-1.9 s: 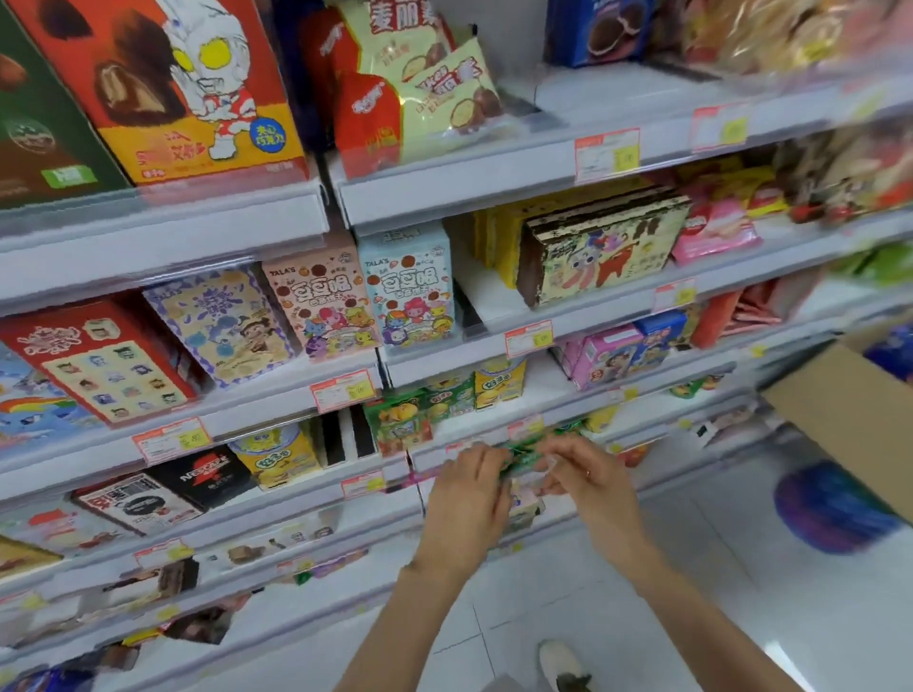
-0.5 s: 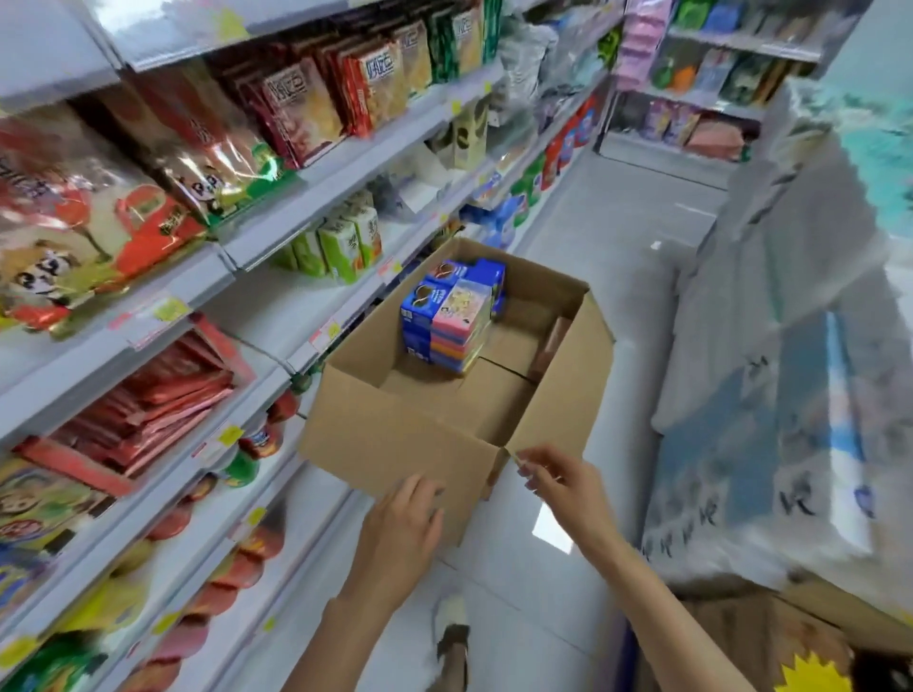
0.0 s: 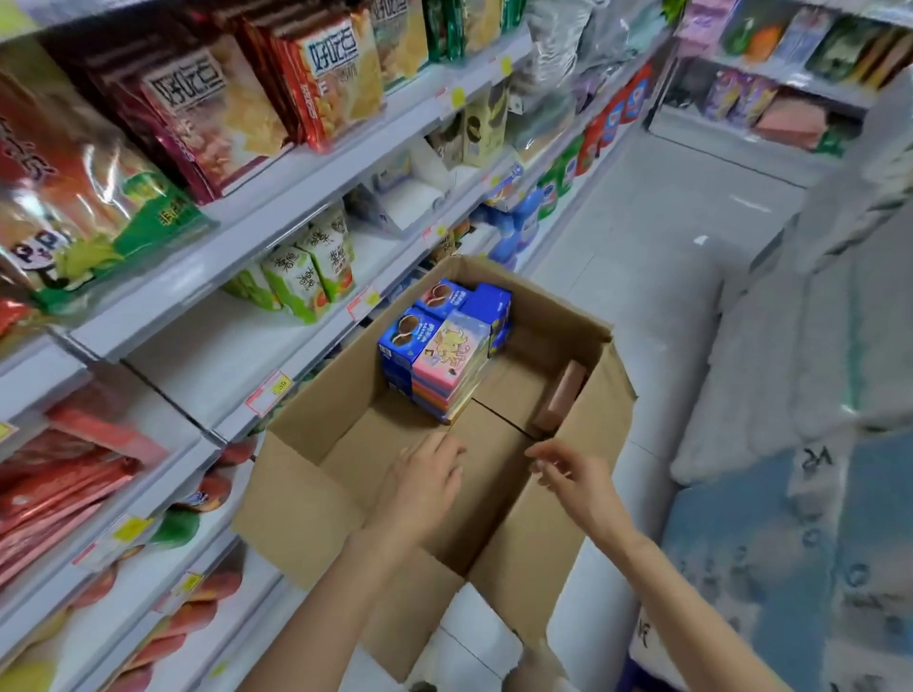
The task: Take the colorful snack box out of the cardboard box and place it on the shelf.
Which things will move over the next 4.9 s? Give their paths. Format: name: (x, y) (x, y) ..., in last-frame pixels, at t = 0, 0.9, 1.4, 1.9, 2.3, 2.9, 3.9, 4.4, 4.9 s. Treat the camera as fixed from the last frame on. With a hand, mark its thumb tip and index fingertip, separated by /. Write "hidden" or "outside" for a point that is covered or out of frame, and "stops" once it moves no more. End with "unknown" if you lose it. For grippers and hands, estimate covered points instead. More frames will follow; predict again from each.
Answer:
pink Tala's cookie box: (559, 397) (557, 400) (532, 380) (497, 345) (487, 324) (435, 334) (183, 616) outside hidden
left hand: (460, 457)/(466, 443) (467, 380)/(465, 362) (470, 381)/(470, 378) (482, 361)/(487, 364) (478, 355)/(457, 345) (455, 351)/(427, 354) (193, 660)/(163, 658) outside unknown
right hand: (540, 462)/(524, 457) (569, 390)/(542, 383) (544, 382)/(518, 373) (541, 335)/(523, 308) (504, 347)/(510, 323) (465, 398)/(440, 385) (225, 620)/(193, 564) outside unknown

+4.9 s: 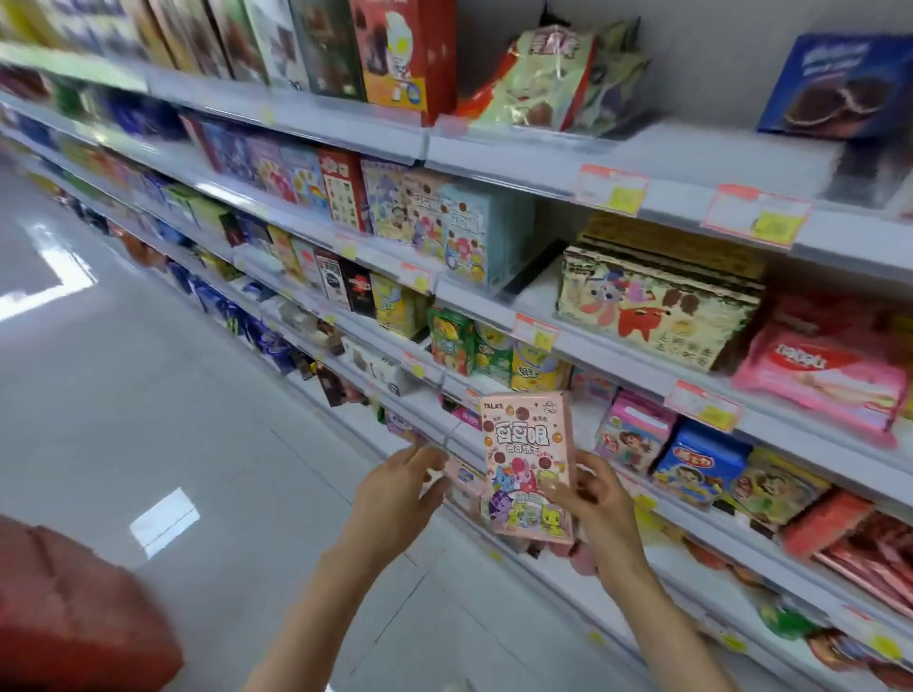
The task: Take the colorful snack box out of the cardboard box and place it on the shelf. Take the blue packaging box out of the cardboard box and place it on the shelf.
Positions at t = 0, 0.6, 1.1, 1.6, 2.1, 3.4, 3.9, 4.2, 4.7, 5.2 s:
pink Tala's cookie box: (526, 467) (389, 305) (393, 253) (407, 227) (391, 224) (411, 212) (428, 214) (426, 216) (422, 212) hidden
left hand: (446, 471)/(449, 452) (351, 319)/(347, 301) (380, 270)/(379, 250) (399, 245)/(399, 222) (374, 230)/(380, 209) (393, 228)/(394, 198) (411, 227)/(414, 217) (409, 233)/(410, 218) (397, 320)/(410, 308) (439, 485)/(463, 497)
right hand: (542, 486)/(562, 460) (398, 318)/(416, 299) (392, 267)/(412, 251) (405, 258)/(426, 233) (412, 267)/(420, 247) (398, 252)/(417, 228) (410, 256)/(435, 227) (406, 259)/(427, 233) (413, 327)/(430, 315) (430, 560)/(447, 525)

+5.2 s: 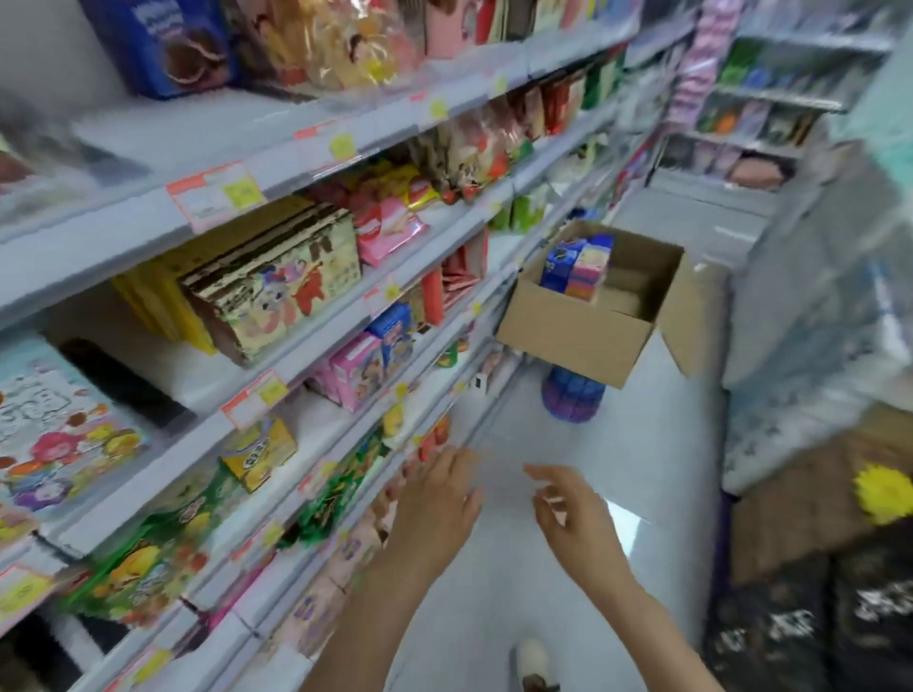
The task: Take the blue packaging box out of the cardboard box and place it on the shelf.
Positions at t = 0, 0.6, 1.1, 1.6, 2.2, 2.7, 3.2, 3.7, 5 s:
pink and blue box with yellow pony: (589, 260) (589, 260) (589, 260) (589, 260) (589, 260) (602, 260) (596, 262) (593, 243) (560, 164)
green box with purple pony: hidden hidden hidden hidden hidden (584, 258) (600, 254) (601, 254) (618, 193)
left hand: (478, 488)/(480, 470) (653, 339)/(649, 339) (625, 274)/(621, 271) (635, 223)/(630, 222) (610, 261)/(580, 253) (616, 268)/(584, 262) (599, 269)/(592, 273) (593, 250)/(588, 259) (549, 168)/(542, 173)
right hand: (537, 501)/(519, 473) (703, 380)/(695, 363) (667, 278)/(653, 271) (663, 245)/(650, 243) (619, 250)/(619, 252) (603, 256)/(600, 268) (605, 257)/(606, 262) (602, 252)/(603, 259) (621, 198)/(616, 195)

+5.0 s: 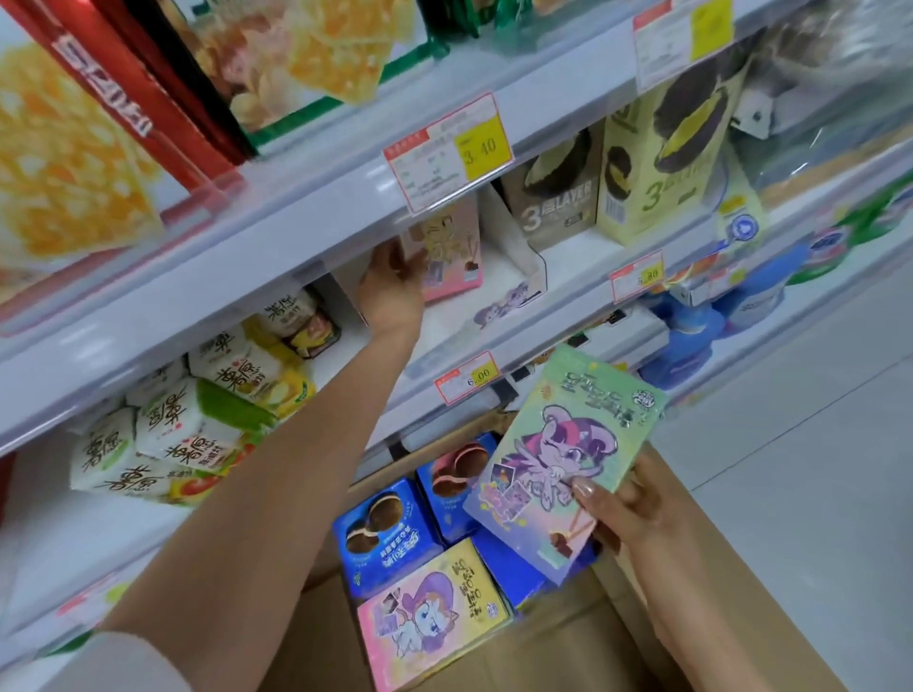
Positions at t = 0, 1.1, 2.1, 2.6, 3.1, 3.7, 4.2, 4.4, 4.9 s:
pink and blue box with yellow pony: (447, 245) (448, 220) (448, 220) hidden hidden hidden hidden hidden hidden
green box with purple pony: (565, 459) (459, 336) (428, 252) (463, 229) (466, 240) stops
yellow and pink box with white pony: (432, 615) (432, 615) (432, 615) (432, 615) (432, 615) (432, 615) (440, 620) outside (325, 676)
purple and yellow box with pink-haired pony: hidden hidden hidden hidden hidden hidden hidden (448, 582) (434, 615)
left hand: (421, 249)/(406, 256) (448, 322)/(444, 326) (414, 268)/(378, 245) (471, 250)/(417, 246) (426, 378)/(433, 356) outside/(436, 590) (466, 683)/(415, 592) (404, 691)/(388, 675) (308, 684)/(288, 685)
right hand: (569, 487)/(580, 444) (513, 342)/(499, 339) (504, 351)/(473, 334) (499, 355)/(471, 332) (490, 362)/(475, 334) (464, 592)/(440, 574) (458, 661)/(469, 651) (454, 673)/(459, 673) (436, 631)/(436, 635)

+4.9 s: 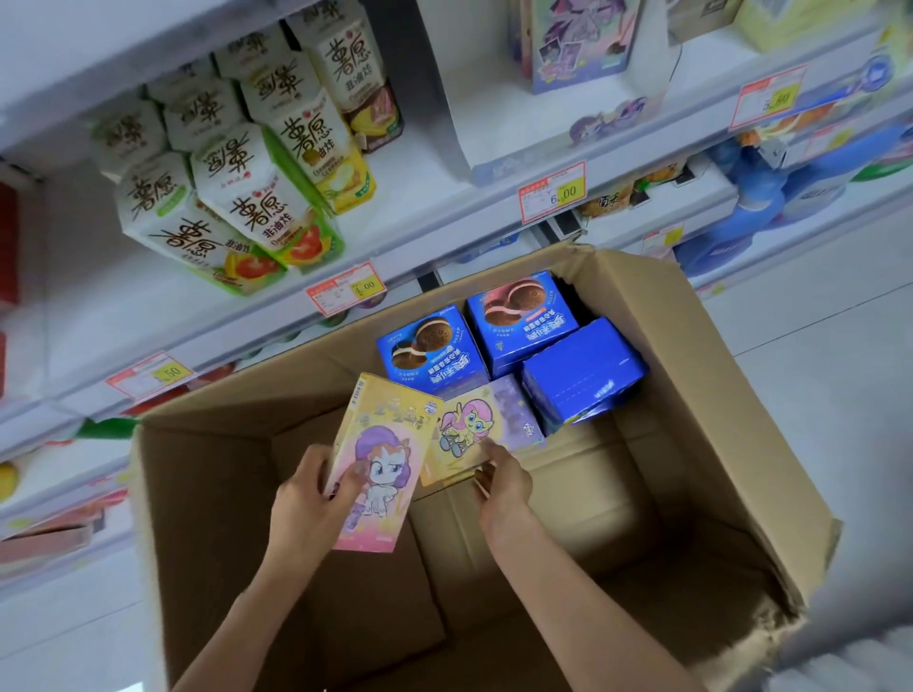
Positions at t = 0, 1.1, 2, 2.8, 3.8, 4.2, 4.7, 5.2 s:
yellow and pink box with white pony: (379, 464) (582, 35) (601, 3) outside hidden hidden hidden hidden
purple and yellow box with pink-haired pony: (479, 428) (724, 227) (675, 169) (558, 16) (613, 42) stops
green box with purple pony: hidden (485, 426) (485, 426) (485, 426) (485, 426) (485, 426) (475, 429) (408, 470)
left hand: (365, 467)/(345, 468) (543, 71)/(505, 62) (576, 34)/(551, 61) (551, 21)/(501, 29) (501, 275)/(506, 260) (462, 480)/(461, 443) (447, 457)/(439, 423) (401, 464)/(370, 469)
right hand: (475, 445)/(474, 448) (724, 249)/(753, 235) (696, 177)/(725, 152) (584, 206)/(565, 148) (577, 256)/(566, 212) (506, 482)/(509, 464) (492, 438)/(501, 432) (500, 456)/(494, 455)

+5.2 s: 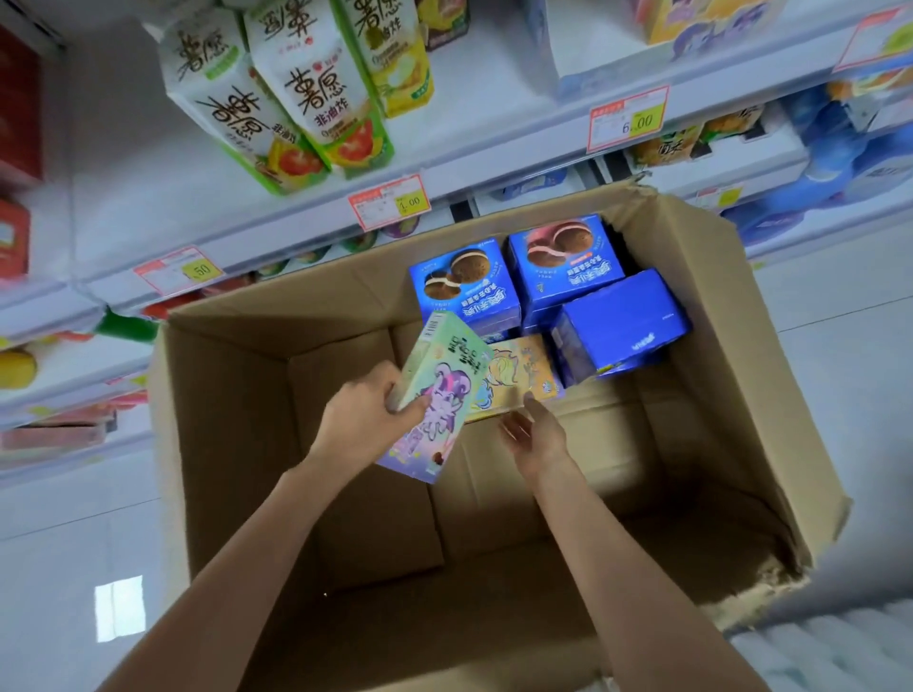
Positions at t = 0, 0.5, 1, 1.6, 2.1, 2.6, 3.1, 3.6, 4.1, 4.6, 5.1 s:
green box with purple pony: (435, 397) (419, 371) (487, 230) outside outside outside hidden hidden hidden hidden hidden
orange and blue box with yellow pony: (511, 375) (505, 377) (629, 345) (660, 172) (654, 187) (653, 186) outside outside outside stops
left hand: (425, 392)/(395, 392) (405, 388)/(374, 383) (455, 265)/(418, 253) outside outside outside (612, 57)/(594, 40) outside (554, 216)/(545, 215) (462, 376)/(468, 322) (476, 355)/(479, 303)
right hand: (519, 400)/(513, 398) (499, 382)/(503, 386) (662, 313)/(666, 298) (664, 133)/outside (662, 133)/(652, 53) (658, 143)/(657, 35) outside (664, 105)/(660, 38) (638, 193)/(621, 148) (521, 410)/(527, 406) (519, 387)/(519, 384)

